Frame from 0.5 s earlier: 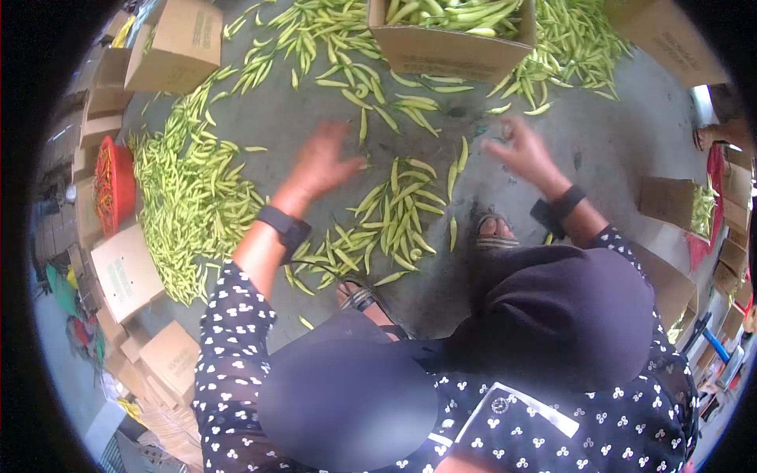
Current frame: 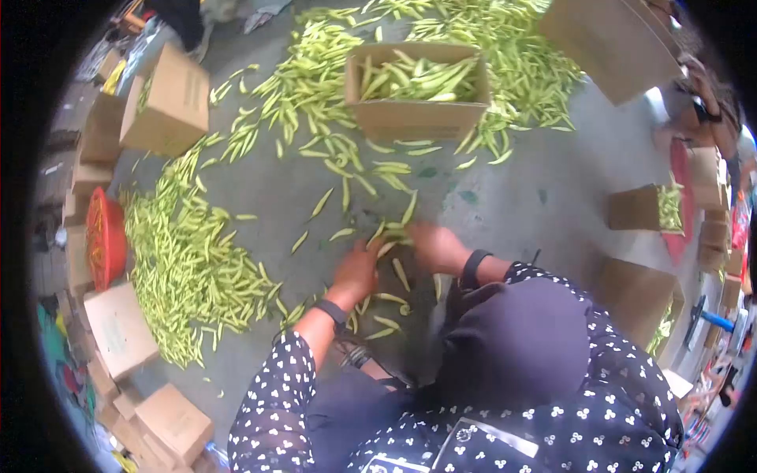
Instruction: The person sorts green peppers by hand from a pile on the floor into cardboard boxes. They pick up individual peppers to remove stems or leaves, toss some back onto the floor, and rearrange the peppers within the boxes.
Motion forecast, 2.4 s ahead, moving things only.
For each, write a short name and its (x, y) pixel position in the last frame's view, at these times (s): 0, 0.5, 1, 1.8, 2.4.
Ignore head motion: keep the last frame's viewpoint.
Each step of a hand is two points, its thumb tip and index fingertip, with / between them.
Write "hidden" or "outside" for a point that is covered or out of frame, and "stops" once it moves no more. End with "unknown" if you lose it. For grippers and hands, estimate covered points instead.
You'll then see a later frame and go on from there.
bunch of green peppers: (393, 227) (384, 219) (362, 173) (377, 201) (398, 120)
left hand: (372, 273)/(377, 241) (355, 244)/(365, 230) (339, 188)/(337, 175) (356, 208)/(366, 183) (368, 128)/(372, 108)
right hand: (414, 254)/(409, 232) (418, 214)/(412, 205) (393, 175)/(396, 162) (399, 213)/(392, 191) (421, 142)/(414, 110)

